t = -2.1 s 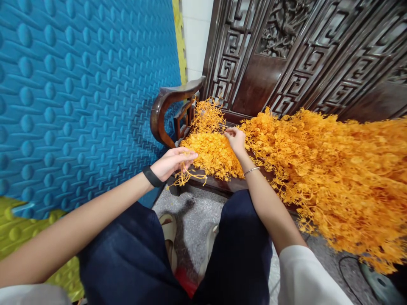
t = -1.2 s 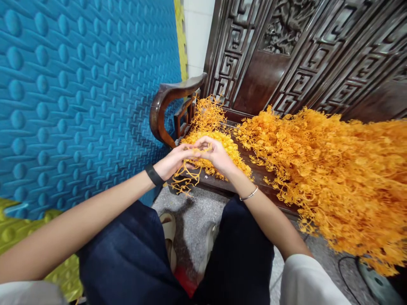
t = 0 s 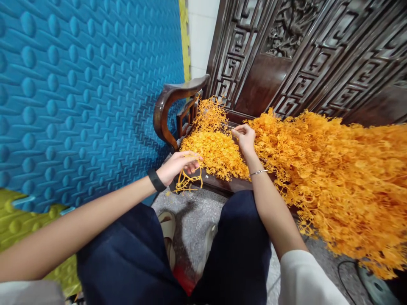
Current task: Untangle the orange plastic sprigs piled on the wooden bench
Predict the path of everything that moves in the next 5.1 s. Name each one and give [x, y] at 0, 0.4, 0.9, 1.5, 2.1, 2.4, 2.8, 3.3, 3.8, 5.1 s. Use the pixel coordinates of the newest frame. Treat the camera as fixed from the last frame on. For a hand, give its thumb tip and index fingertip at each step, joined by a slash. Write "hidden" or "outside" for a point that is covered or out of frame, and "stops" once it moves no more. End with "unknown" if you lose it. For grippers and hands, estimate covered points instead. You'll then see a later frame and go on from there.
bare branched orange plastic stem: [187, 177] [188, 174] [184, 161] [209, 143] [231, 127] [236, 124] [239, 125] [241, 126] [242, 126] [226, 128]
left hand: [201, 156]/[203, 161] [197, 149]/[204, 154] [183, 136]/[191, 146] [205, 164]/[205, 158] [199, 168]/[193, 166] [197, 157]/[192, 157] [195, 151]/[194, 149] [192, 139]/[195, 144] [193, 143]/[193, 151] [188, 143]/[187, 145]
right hand: [231, 131]/[235, 131] [222, 134]/[219, 134] [204, 137]/[203, 146] [218, 128]/[215, 132] [236, 122]/[233, 124] [241, 123]/[238, 126] [243, 123]/[241, 125] [248, 123]/[246, 125] [249, 124]/[252, 125] [236, 125]/[237, 124]

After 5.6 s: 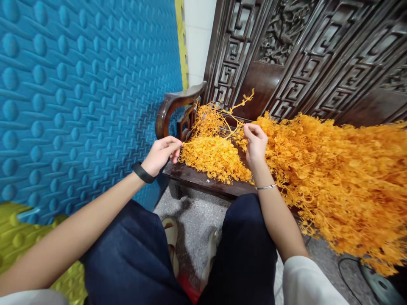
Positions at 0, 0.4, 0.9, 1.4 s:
bare branched orange plastic stem: [233, 125] [233, 117] [220, 96] [208, 106]
left hand: [184, 144]/[181, 148] [204, 170]/[198, 176] [206, 194]/[203, 194] [211, 209]/[205, 212]
right hand: [244, 127]/[245, 127] [249, 123]/[247, 124] [230, 93]/[229, 95] [214, 100]/[216, 97]

